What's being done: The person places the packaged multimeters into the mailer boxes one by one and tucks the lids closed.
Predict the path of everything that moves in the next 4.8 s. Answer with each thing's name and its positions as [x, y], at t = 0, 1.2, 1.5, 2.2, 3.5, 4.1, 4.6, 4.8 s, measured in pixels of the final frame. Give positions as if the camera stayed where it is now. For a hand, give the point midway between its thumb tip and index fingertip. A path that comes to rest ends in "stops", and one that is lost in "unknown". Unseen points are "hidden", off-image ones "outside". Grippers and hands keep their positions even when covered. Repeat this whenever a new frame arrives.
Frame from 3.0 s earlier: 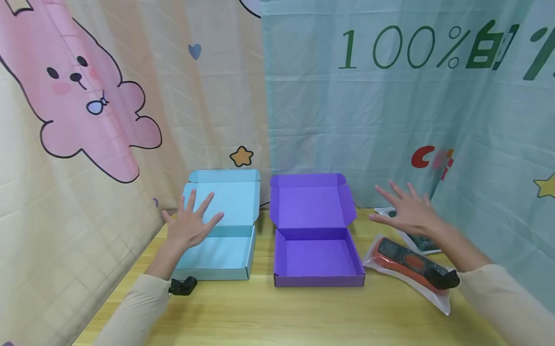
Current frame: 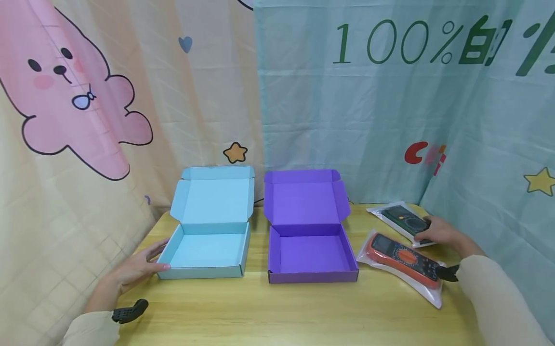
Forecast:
bagged dark green multimeter: [405, 222] [403, 208] [393, 204] [363, 204] [294, 215] [279, 217] [269, 223] [263, 224]
right hand: [421, 231] [419, 213] [410, 211] [378, 210] [310, 218] [294, 219] [284, 224] [278, 225]

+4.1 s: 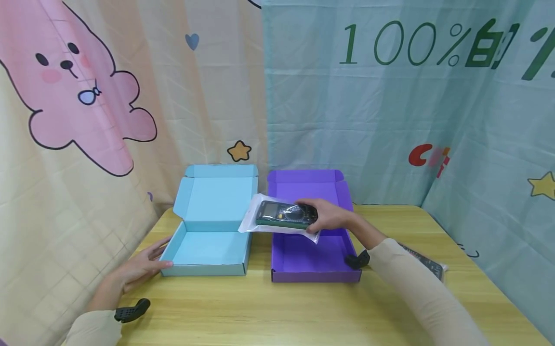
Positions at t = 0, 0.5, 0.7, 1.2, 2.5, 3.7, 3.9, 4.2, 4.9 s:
bagged dark green multimeter: [284, 216] [274, 222] [268, 223] [252, 224] [211, 232] [206, 246] [208, 247] stops
left hand: [168, 251] [167, 251] [167, 251] [166, 251] [167, 251] [167, 252] [167, 252] [167, 252] [164, 225]
right hand: [298, 218] [288, 223] [282, 224] [265, 224] [226, 231] [217, 245] [219, 247] [219, 246] [232, 213]

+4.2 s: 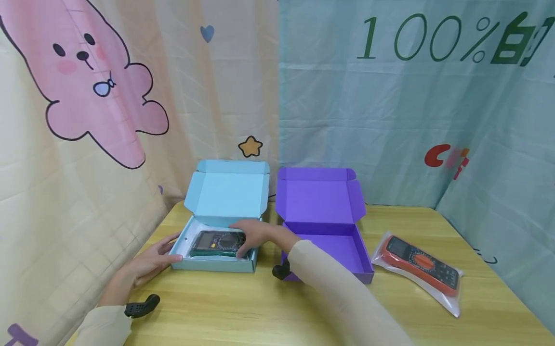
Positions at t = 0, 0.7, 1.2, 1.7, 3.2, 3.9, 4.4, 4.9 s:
left hand: [177, 246] [175, 219] [179, 196] [186, 200] [183, 205] [182, 216] [182, 218] [176, 219]
right hand: [229, 241] [242, 210] [262, 192] [260, 194] [254, 197] [251, 211] [251, 215] [251, 216]

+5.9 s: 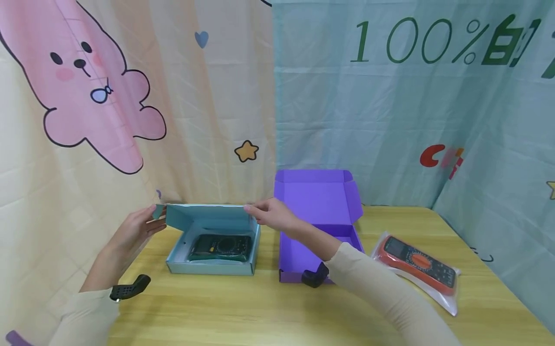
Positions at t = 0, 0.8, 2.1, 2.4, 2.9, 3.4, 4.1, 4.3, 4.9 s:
light blue mailer box: [213, 240] [212, 243] [213, 245] [213, 246] [212, 247] stops
left hand: [159, 210] [157, 222] [156, 241] [156, 245] [157, 251] [166, 248] [172, 256] [173, 256] [168, 259]
right hand: [244, 215] [245, 233] [242, 246] [242, 251] [243, 255] [245, 256] [242, 261] [235, 260] [230, 263]

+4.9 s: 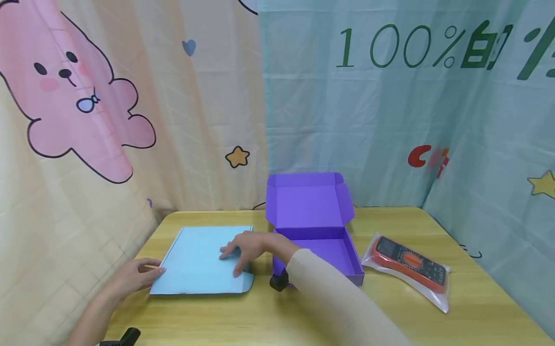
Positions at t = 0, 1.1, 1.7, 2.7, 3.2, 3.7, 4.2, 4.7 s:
left hand: [159, 269] [156, 277] [156, 274] [189, 272] stops
right hand: [223, 270] [223, 269] [225, 267] [243, 277] [238, 282] stops

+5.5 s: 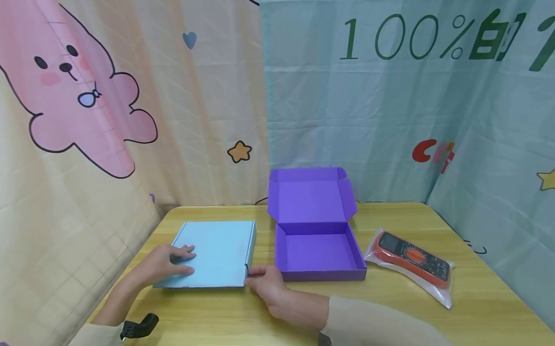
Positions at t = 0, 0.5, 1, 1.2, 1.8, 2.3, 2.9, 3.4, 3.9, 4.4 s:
light blue mailer box: [210, 252] [210, 253] [211, 253] [210, 253] [210, 253] [211, 251] [212, 249] [211, 245] [206, 233] [205, 235]
left hand: [192, 267] [188, 269] [181, 268] [181, 269] [181, 268] [182, 267] [181, 265] [181, 260] [179, 248] [177, 247]
right hand: [242, 280] [232, 263] [235, 268] [235, 268] [234, 268] [235, 267] [235, 265] [233, 259] [228, 245] [229, 240]

